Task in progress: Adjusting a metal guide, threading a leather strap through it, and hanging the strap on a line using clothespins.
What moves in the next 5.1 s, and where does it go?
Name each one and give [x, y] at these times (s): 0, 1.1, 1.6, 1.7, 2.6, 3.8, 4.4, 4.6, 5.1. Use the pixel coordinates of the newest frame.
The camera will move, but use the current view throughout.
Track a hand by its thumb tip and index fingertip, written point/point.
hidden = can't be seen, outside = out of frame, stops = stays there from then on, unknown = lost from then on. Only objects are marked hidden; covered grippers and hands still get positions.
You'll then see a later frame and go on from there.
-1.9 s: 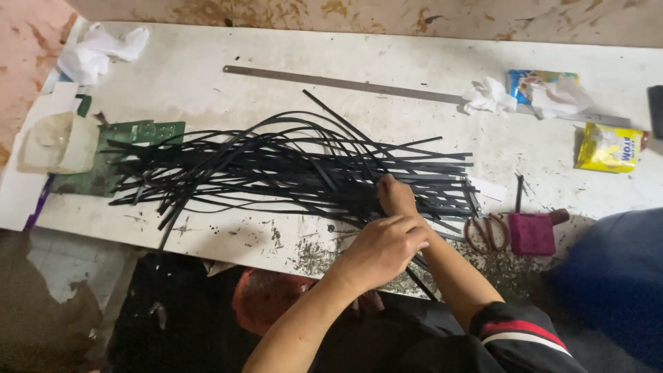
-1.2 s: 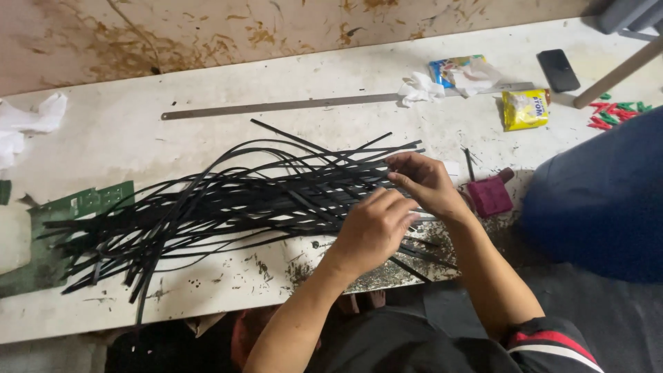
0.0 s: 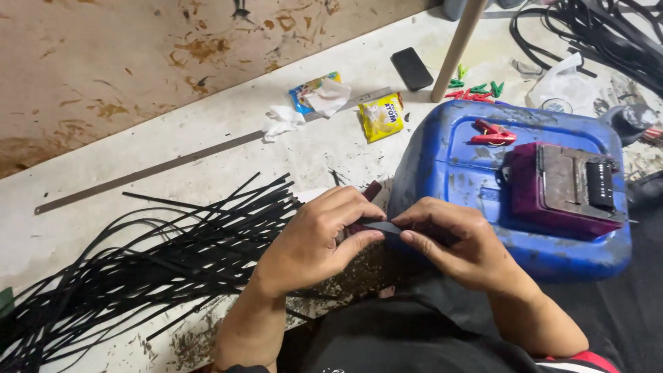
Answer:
black leather strap: [383, 227] [438, 211] [508, 197] [519, 193] [573, 172] [583, 177] [616, 182] [603, 181] [616, 185]
left hand: [378, 230]/[386, 218] [415, 202]/[415, 205] [482, 193]/[484, 189] [492, 190]/[497, 185] [544, 173]/[552, 166] [553, 178]/[556, 177] [579, 182]/[582, 185] stops
right hand: [401, 234]/[392, 224] [468, 221]/[461, 224] [545, 221]/[533, 208] [556, 215]/[545, 203] [613, 177]/[601, 177] [624, 181]/[610, 178] [651, 186]/[645, 186] [633, 184]/[620, 181] [658, 191]/[649, 187]

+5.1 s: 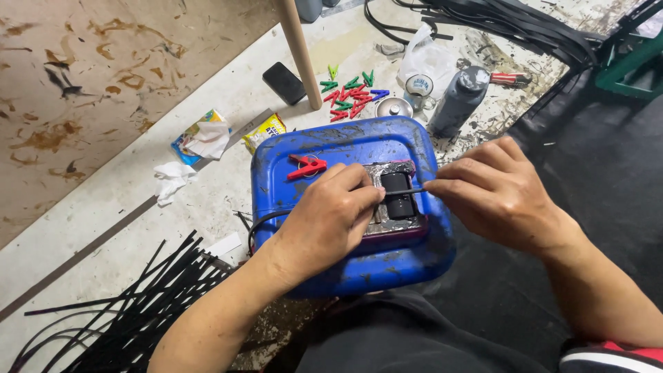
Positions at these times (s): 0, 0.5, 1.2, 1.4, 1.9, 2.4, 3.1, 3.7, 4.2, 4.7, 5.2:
right hand: [434, 189]/[428, 185] [442, 192]/[431, 187] [452, 187]/[439, 185] [421, 194]/[407, 190] [441, 192]/[428, 193] [450, 194]/[439, 190] [434, 193]/[422, 192] [436, 189]/[423, 191] [445, 192]/[439, 195] [441, 196]/[440, 198] [422, 194]/[422, 198]

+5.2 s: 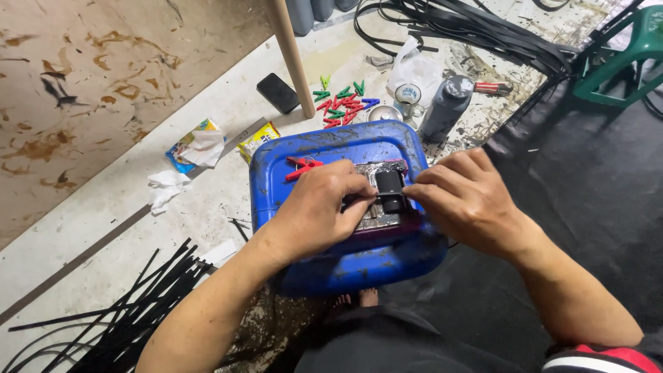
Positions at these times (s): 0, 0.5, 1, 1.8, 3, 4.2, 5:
right hand: [414, 188]/[413, 194] [402, 190]/[404, 194] [401, 190]/[400, 194] [423, 188]/[427, 196] [424, 188]/[429, 196] [423, 189]/[426, 196] [393, 193]/[398, 195]

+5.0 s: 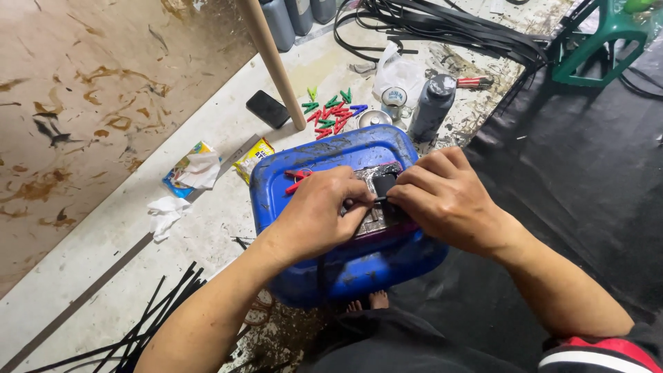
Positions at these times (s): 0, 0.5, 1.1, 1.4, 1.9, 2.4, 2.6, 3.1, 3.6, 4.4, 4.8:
black leather strap: [380, 199] [387, 199] [382, 201] [397, 195] [392, 198] [387, 200] [399, 197] [394, 198] [389, 201] [392, 201] [401, 200]
left hand: [364, 206]/[368, 208] [364, 206]/[367, 210] [364, 205]/[368, 209] [366, 205]/[369, 208] [366, 206]/[370, 208] [367, 206]/[372, 208] [365, 205]/[371, 208] [366, 206]/[370, 210] [368, 208]/[371, 210] [371, 210]/[372, 212] [374, 210]/[382, 217]
right hand: [392, 194]/[397, 196] [400, 193]/[406, 198] [393, 192]/[402, 199] [421, 185]/[428, 193] [411, 188]/[419, 196] [398, 191]/[408, 199] [425, 186]/[433, 195] [418, 187]/[425, 196] [403, 194]/[412, 200] [409, 195]/[414, 198] [414, 193]/[419, 200]

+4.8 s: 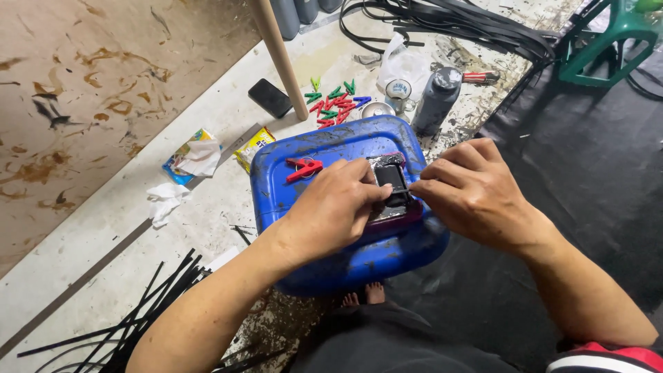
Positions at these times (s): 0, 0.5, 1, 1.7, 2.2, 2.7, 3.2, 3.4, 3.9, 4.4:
black leather strap: [401, 191] [409, 191] [427, 188] [455, 189] [466, 228] [443, 359] outside outside outside outside
left hand: [373, 200]/[382, 207] [388, 198]/[398, 187] [404, 195]/[412, 184] [431, 193]/[433, 175] [438, 221]/[427, 218] [422, 353]/outside outside outside outside outside
right hand: [415, 183]/[420, 191] [428, 181]/[429, 191] [461, 176]/[443, 189] [482, 183]/[479, 191] [495, 224]/[498, 234] [460, 359]/[483, 361] outside outside outside outside

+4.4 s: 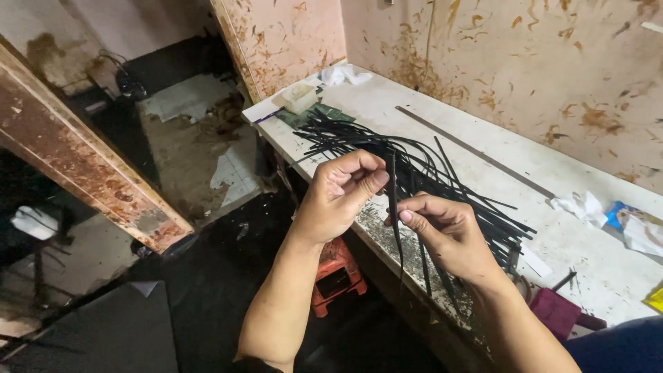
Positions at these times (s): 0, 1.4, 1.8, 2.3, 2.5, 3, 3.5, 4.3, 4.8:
black leather strap: [396, 223] [355, 211] [344, 216] [334, 218] [327, 222] [319, 227] [323, 231] [330, 236] [308, 225]
left hand: [386, 173]/[384, 176] [336, 160]/[338, 170] [326, 155]/[330, 163] [320, 176]/[324, 181] [312, 181]/[316, 188] [289, 197]/[293, 202] [275, 194]/[278, 200] [254, 185]/[259, 192] [203, 188]/[201, 190]
right hand: [400, 212]/[391, 211] [360, 202]/[354, 202] [362, 201]/[357, 197] [353, 234]/[365, 222] [332, 247]/[361, 234] [333, 243]/[342, 241] [352, 263]/[362, 260] [378, 283]/[388, 280] [361, 260]/[369, 265]

